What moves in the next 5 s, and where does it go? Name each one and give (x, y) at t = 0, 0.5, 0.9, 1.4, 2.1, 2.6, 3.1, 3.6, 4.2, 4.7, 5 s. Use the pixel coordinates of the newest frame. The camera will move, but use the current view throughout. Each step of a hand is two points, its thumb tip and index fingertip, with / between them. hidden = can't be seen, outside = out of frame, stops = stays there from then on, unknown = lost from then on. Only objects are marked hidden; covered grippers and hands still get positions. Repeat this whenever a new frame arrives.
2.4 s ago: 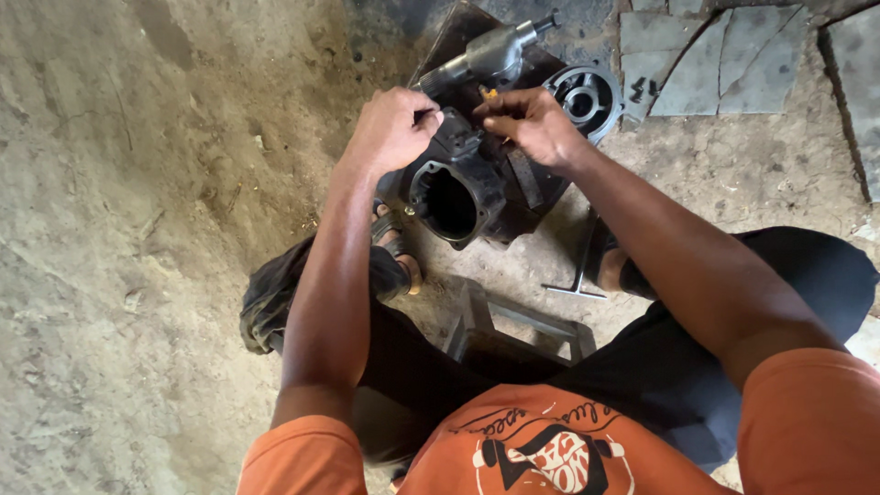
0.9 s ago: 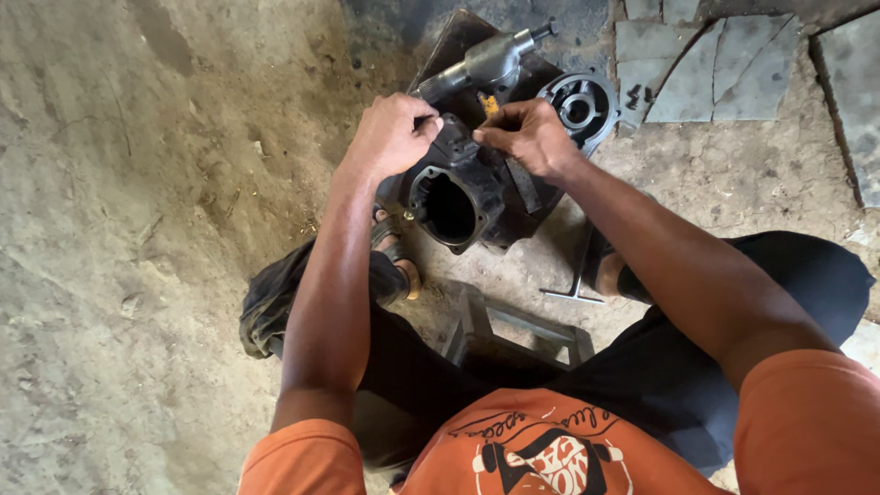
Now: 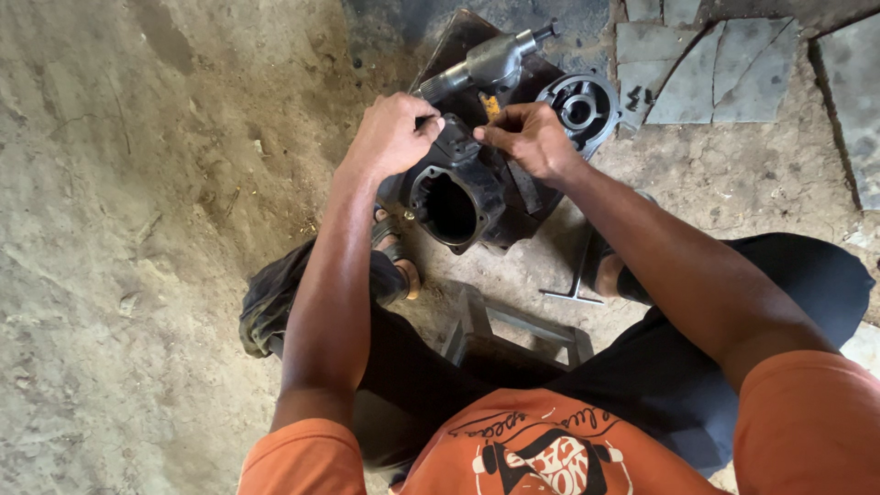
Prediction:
right hand: (480, 135)/(484, 135) (483, 135)/(482, 130) (480, 137)/(482, 134) (481, 133)/(485, 134) (482, 137)/(479, 129) (480, 140)/(485, 140) (485, 136)/(484, 137) (484, 140)/(482, 139) (482, 141)/(483, 141) (487, 135)/(492, 136) (560, 85)/(564, 71)

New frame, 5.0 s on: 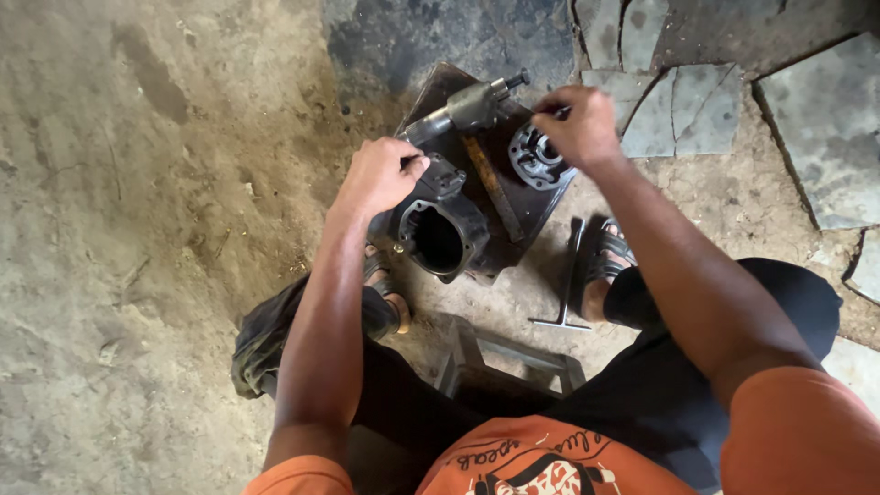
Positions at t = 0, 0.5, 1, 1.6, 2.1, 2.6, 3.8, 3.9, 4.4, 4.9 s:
left hand: (424, 162)/(421, 156) (404, 165)/(419, 154) (410, 164)/(418, 154) (410, 159)/(418, 151) (422, 154)/(416, 157) stops
right hand: (536, 123)/(538, 110) (535, 157)/(541, 145) (533, 149)/(542, 140) (436, 153)/(437, 144) (452, 168)/(436, 156) (439, 186)/(444, 158) (441, 193)/(462, 153) stops

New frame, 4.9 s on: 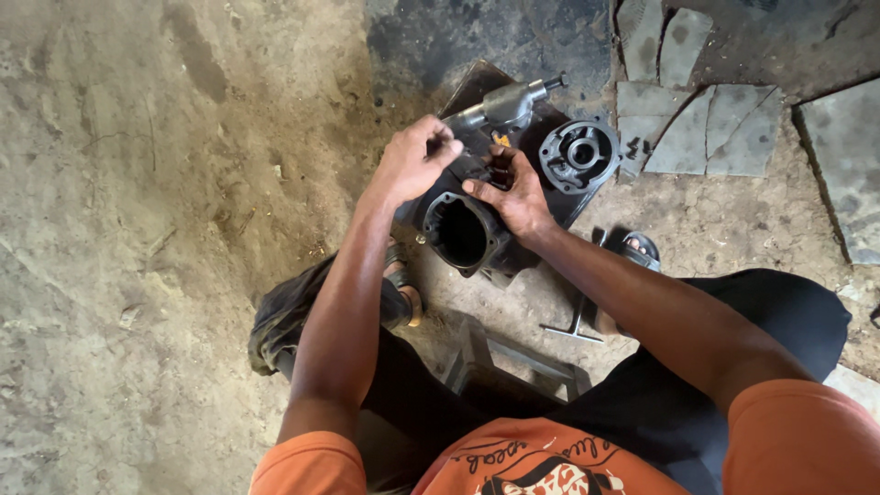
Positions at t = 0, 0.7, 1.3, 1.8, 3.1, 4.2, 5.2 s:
small dark bolt: hidden hidden hidden (532, 149) (470, 165) (475, 164) (479, 163)
left hand: (452, 147)/(450, 141) (452, 148)/(447, 141) (442, 145)/(445, 140) (447, 146)/(444, 139) (448, 146)/(450, 135) (471, 165)/(466, 157) (473, 170)/(472, 160)
right hand: (466, 186)/(489, 151) (466, 185)/(488, 151) (560, 154)/(560, 140) (539, 159)/(538, 143) (479, 170)/(473, 159) (472, 202)/(487, 155) (467, 220)/(482, 154)

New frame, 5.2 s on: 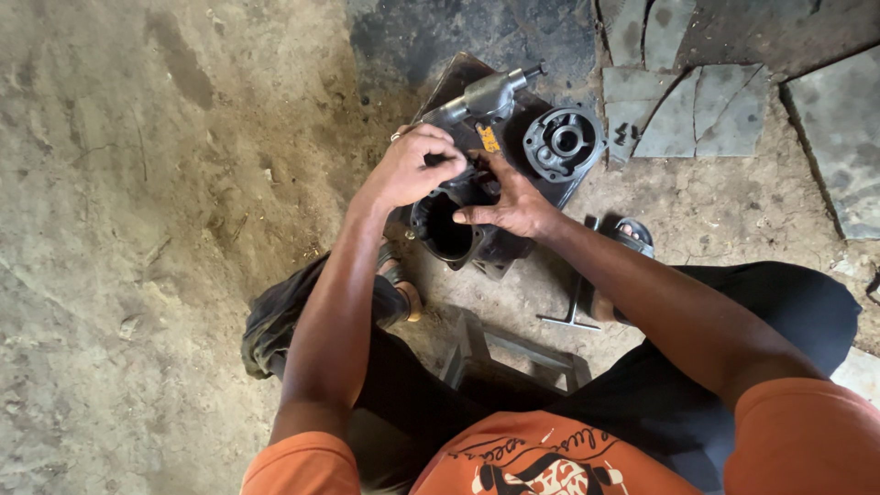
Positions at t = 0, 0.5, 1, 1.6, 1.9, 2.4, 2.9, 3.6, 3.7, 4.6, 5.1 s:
small dark bolt: (467, 162) (467, 164) (468, 165) (465, 171) (466, 171) (464, 172) (462, 186) stops
left hand: (461, 170)/(460, 160) (462, 170)/(462, 160) (462, 168)/(459, 160) (458, 173)/(454, 161) (458, 176)/(451, 161) (460, 174)/(456, 163) (453, 163)/(455, 152) (439, 149)/(430, 148) (443, 145)/(429, 154) (455, 137)/(432, 169) (454, 137)/(436, 165)
right hand: (458, 221)/(471, 152) (458, 221)/(471, 154) (459, 222)/(470, 155) (458, 221)/(470, 155) (458, 221)/(470, 155) (459, 221)/(469, 155) (491, 173)/(494, 144) (553, 128)/(564, 123) (537, 130)/(544, 126) (467, 152)/(472, 149) (464, 154)/(462, 150)

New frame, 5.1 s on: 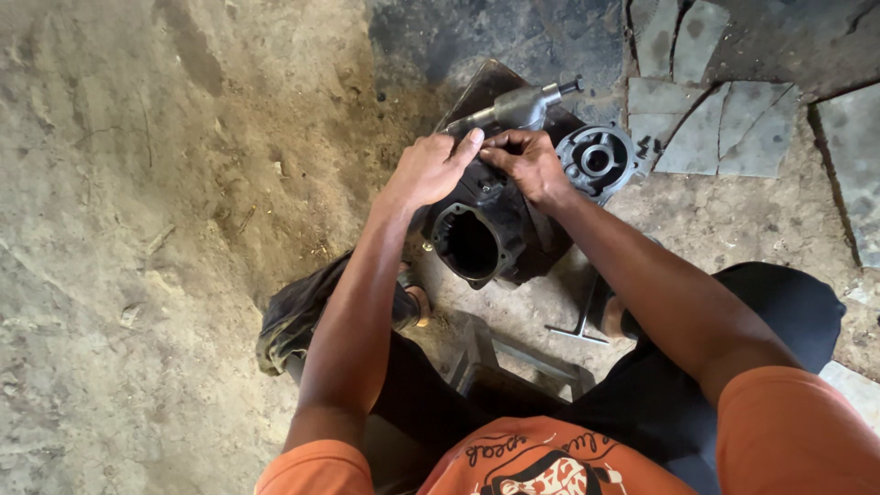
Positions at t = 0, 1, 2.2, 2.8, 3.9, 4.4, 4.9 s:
left hand: (478, 136)/(455, 163) (478, 140)/(450, 163) (466, 157)/(464, 149) stops

